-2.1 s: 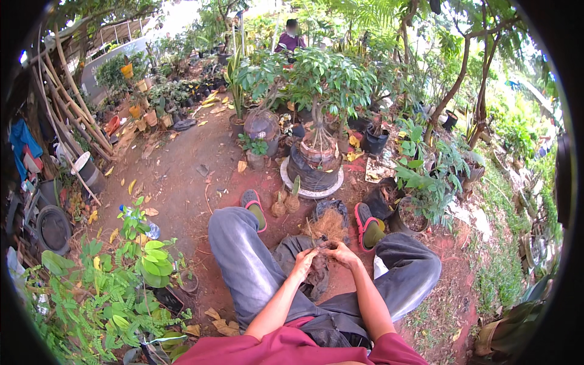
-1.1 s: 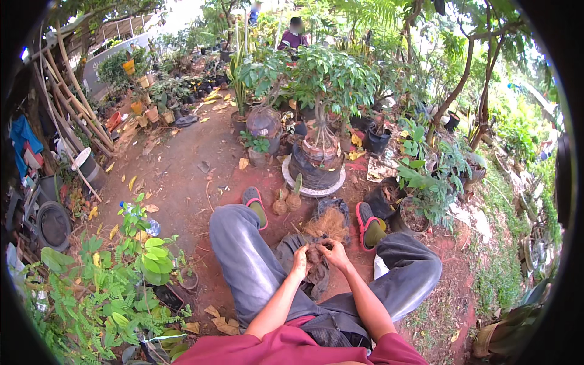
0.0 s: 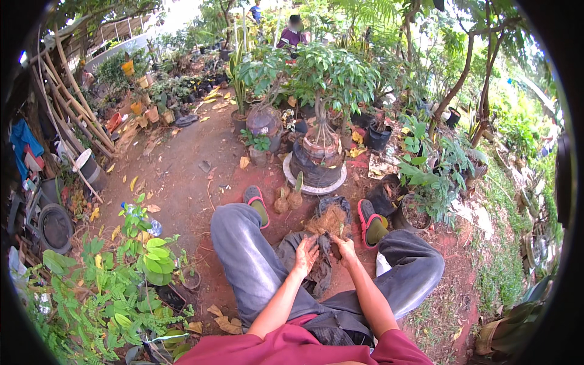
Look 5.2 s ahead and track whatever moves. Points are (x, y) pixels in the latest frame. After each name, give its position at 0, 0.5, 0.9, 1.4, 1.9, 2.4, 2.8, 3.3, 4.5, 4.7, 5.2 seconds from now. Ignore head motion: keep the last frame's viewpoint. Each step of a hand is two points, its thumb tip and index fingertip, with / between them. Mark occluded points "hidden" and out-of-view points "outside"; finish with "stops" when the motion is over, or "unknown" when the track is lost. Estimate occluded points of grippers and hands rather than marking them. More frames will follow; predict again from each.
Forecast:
sprouted coconut with a long thin shoot: (313, 248) (315, 249) (312, 253) (309, 258) (311, 259) (310, 259) (313, 258) (308, 257) (304, 253) (301, 254) (308, 268)
left hand: (305, 236)/(316, 234) (307, 236)/(321, 240) (304, 237)/(320, 246) (308, 238)/(312, 247) (297, 240)/(314, 247) (297, 242)/(312, 247) (310, 243)/(317, 245) (298, 243)/(312, 247) (297, 239)/(305, 243) (294, 242)/(301, 244) (301, 254)/(308, 257)
right hand: (332, 235)/(333, 238) (330, 236)/(332, 237) (324, 239)/(323, 238) (327, 237)/(324, 237) (316, 246)/(316, 246) (315, 254)/(315, 245) (314, 252)/(316, 246) (312, 269)/(307, 246) (314, 251)/(313, 242) (320, 247)/(321, 240) (314, 269)/(314, 262)

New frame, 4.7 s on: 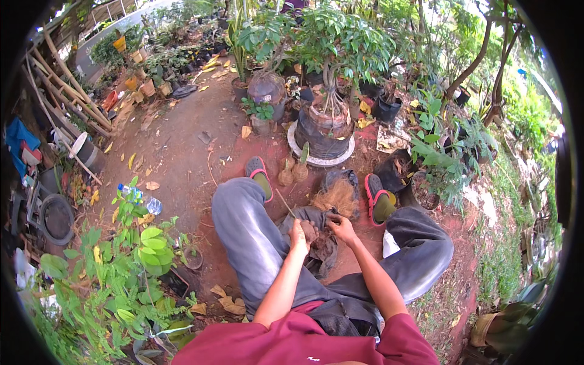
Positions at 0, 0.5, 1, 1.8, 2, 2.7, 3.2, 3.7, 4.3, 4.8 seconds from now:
sprouted coconut with a long thin shoot: (307, 232) (314, 245) (314, 249) (313, 248) (313, 247) (311, 244) (307, 243) (308, 244) (312, 249) (312, 248)
left hand: (299, 218)/(307, 221) (307, 231)/(314, 234) (310, 233)/(316, 236) (306, 233)/(312, 235) (306, 233)/(313, 236) (303, 232)/(311, 235) (298, 231)/(304, 232) (300, 231)/(308, 234) (305, 232)/(311, 235) (306, 232)/(313, 235)
right hand: (326, 224)/(328, 216) (320, 245)/(319, 238) (324, 247)/(324, 238) (313, 251)/(312, 241) (317, 251)/(315, 242) (317, 250)/(319, 238) (328, 236)/(330, 228) (321, 239)/(331, 234) (316, 239)/(329, 243) (316, 244)/(326, 245)

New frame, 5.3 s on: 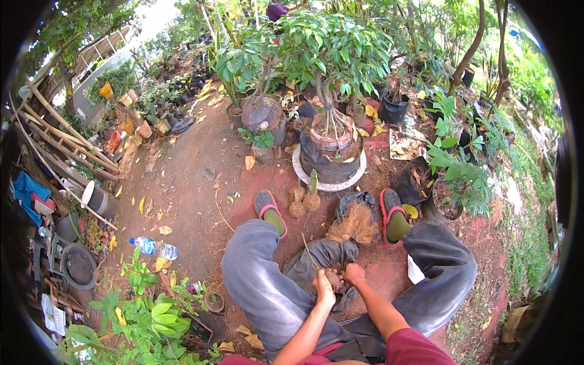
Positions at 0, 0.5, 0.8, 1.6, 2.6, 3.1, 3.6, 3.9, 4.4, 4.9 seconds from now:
sprouted coconut with a long thin shoot: (331, 280) (332, 281) (332, 280) (327, 272) (327, 273) (332, 270) (332, 268) (330, 269) (331, 266) (337, 269)
left hand: (322, 269)/(330, 269) (322, 270)/(329, 270) (323, 269)/(330, 270) (318, 263)/(324, 264) (323, 260)/(331, 262) (327, 258)/(333, 264) (326, 255)/(331, 261) (322, 255)/(328, 261) (322, 252)/(331, 255) (331, 253)/(341, 253)
right hand: (341, 273)/(348, 271) (336, 276)/(347, 274) (338, 276)/(346, 275) (336, 266)/(343, 263) (341, 253)/(346, 254) (338, 257)/(339, 258) (338, 259)/(337, 260) (335, 261)/(333, 261) (340, 259)/(336, 251) (343, 263)/(339, 257)

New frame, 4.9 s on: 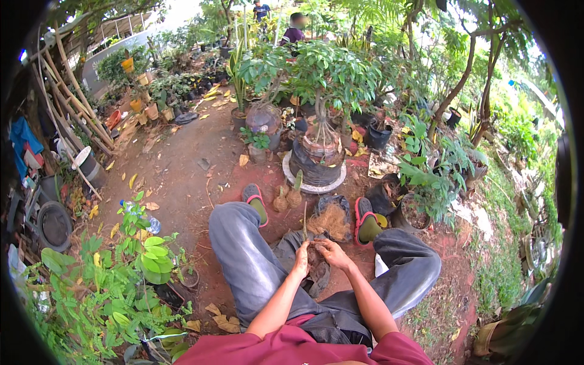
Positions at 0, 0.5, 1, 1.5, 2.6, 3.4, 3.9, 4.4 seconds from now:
right hand: (317, 248)/(314, 243) (315, 253)/(316, 246) (321, 245)/(319, 240) (319, 249)/(316, 241) (315, 251)/(319, 235) (326, 241)/(329, 230) (326, 239)/(324, 240) (330, 239)/(333, 238)

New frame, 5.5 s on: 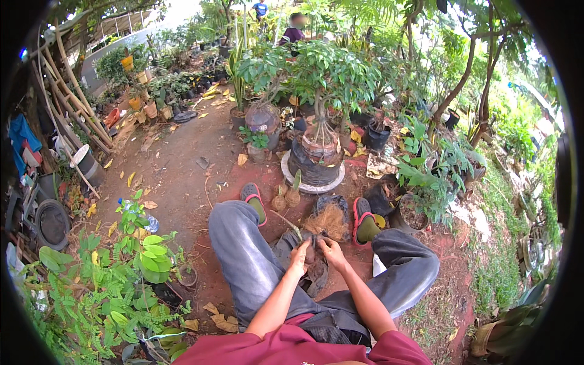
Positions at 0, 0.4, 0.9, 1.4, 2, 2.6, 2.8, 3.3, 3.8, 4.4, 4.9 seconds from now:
sprouted coconut with a long thin shoot: (308, 255) (315, 247) (314, 249) (308, 248) (317, 251) (318, 249) (318, 249) (313, 247) (308, 255) (305, 262) (305, 268)
left hand: (308, 239)/(312, 242) (307, 232)/(324, 238) (300, 233)/(317, 240) (297, 231)/(313, 239) (308, 233)/(323, 242) (306, 233)/(314, 236) (306, 233)/(314, 238) (307, 232)/(319, 240) (315, 241)/(312, 243) (314, 247)/(311, 249) (315, 251)/(310, 250)
right hand: (319, 241)/(318, 241) (322, 236)/(324, 238) (327, 236)/(335, 235) (327, 231)/(325, 230) (316, 240)/(315, 242) (327, 237)/(329, 238) (329, 236)/(331, 239) (321, 237)/(327, 227) (322, 248)/(329, 241) (311, 271)/(312, 257) (305, 277)/(308, 272)

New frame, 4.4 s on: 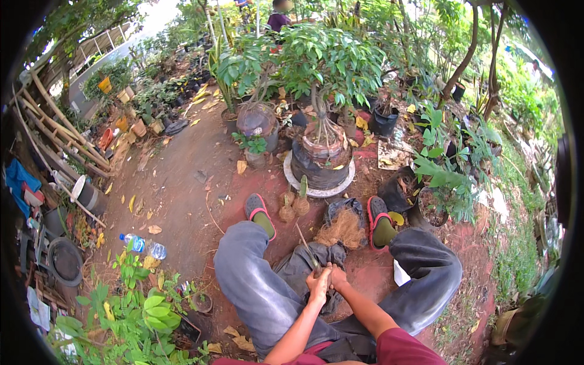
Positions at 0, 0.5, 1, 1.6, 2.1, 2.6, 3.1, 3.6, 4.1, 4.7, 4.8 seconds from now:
sprouted coconut with a long thin shoot: (322, 278) (322, 283) (325, 283) (323, 280) (319, 279) (321, 273) (312, 268) stops
left hand: (329, 267)/(327, 268) (330, 270)/(326, 269) (333, 272)/(330, 270) (331, 268)/(329, 270) (326, 266)/(322, 268) (329, 260)/(330, 261) (318, 256)/(318, 259) (320, 256)/(319, 258) (320, 256)/(316, 259) stops
right hand: (329, 284)/(329, 268) (324, 288)/(327, 282) (328, 293)/(328, 285) (326, 289)/(327, 288) (328, 280)/(333, 275) (333, 276)/(334, 270) (333, 260)/(335, 258) (335, 257)/(335, 250) (332, 255)/(328, 252) (326, 252)/(321, 249) (324, 250)/(321, 245)

